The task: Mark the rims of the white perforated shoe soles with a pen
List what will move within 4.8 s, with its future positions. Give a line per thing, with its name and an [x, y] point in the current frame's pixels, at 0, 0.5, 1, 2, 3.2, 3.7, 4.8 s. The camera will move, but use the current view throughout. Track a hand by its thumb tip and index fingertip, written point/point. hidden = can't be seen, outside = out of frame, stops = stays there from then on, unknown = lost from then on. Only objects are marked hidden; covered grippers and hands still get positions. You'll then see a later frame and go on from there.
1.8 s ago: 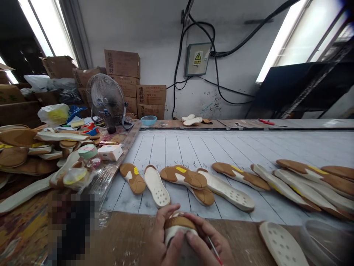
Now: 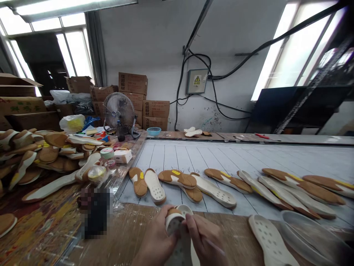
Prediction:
thin red pen: [215, 248] [193, 216] hidden hidden hidden hidden hidden
white perforated shoe sole: [176, 238] [174, 240] [167, 225] [172, 232] stops
left hand: [179, 229]/[176, 208] [172, 229]/[171, 207] [162, 230]/[161, 206] [169, 233]/[167, 208] [170, 233]/[170, 207] [170, 235]/[169, 208] [169, 236]/[168, 209]
right hand: [185, 216]/[181, 230] [199, 199]/[190, 213] [201, 199]/[203, 200] [203, 200]/[205, 201] [200, 199]/[201, 198] [199, 201]/[200, 201] [193, 199]/[194, 198]

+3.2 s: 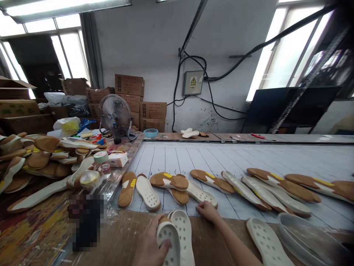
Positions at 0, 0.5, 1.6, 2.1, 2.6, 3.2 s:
right hand: [197, 203]/[198, 202] [196, 205]/[197, 205] [190, 203]/[191, 203] [187, 202]/[188, 201] [188, 205]/[189, 204] [202, 207]/[203, 206]

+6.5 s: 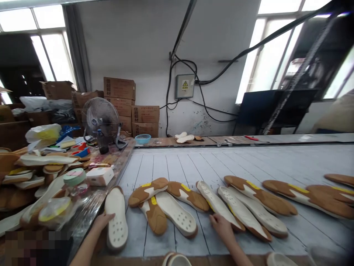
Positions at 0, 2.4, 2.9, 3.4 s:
right hand: [208, 216]/[211, 222] [202, 231]/[205, 236] [200, 229]/[202, 232] [191, 219]/[192, 219]

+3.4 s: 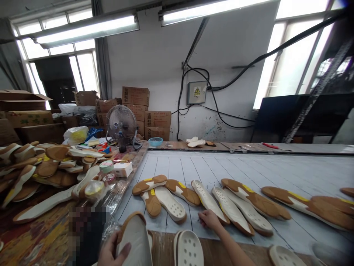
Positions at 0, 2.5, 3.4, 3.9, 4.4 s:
white perforated shoe sole: [134, 242] [127, 261] [157, 257] outside outside
left hand: [128, 238]/[124, 231] [140, 233]/[143, 233] [150, 254]/[151, 228] [95, 265]/[90, 242] [107, 256]/[113, 237]
right hand: [198, 211]/[200, 212] [193, 246]/[186, 232] [168, 234]/[163, 229] outside/[143, 233] outside/[123, 263]

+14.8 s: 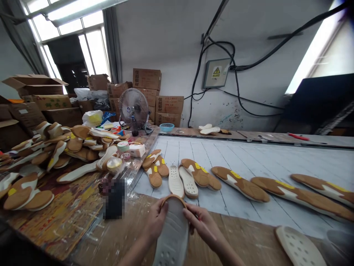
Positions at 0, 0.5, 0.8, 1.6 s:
white perforated shoe sole: [173, 235] [181, 237] [177, 232] [168, 239]
left hand: [169, 202]/[174, 201] [173, 258]/[172, 236] [171, 250]/[174, 241] [169, 260]/[169, 238]
right hand: [181, 210]/[177, 215] [201, 205]/[199, 212] [198, 217]/[189, 207] [177, 240]/[168, 222]

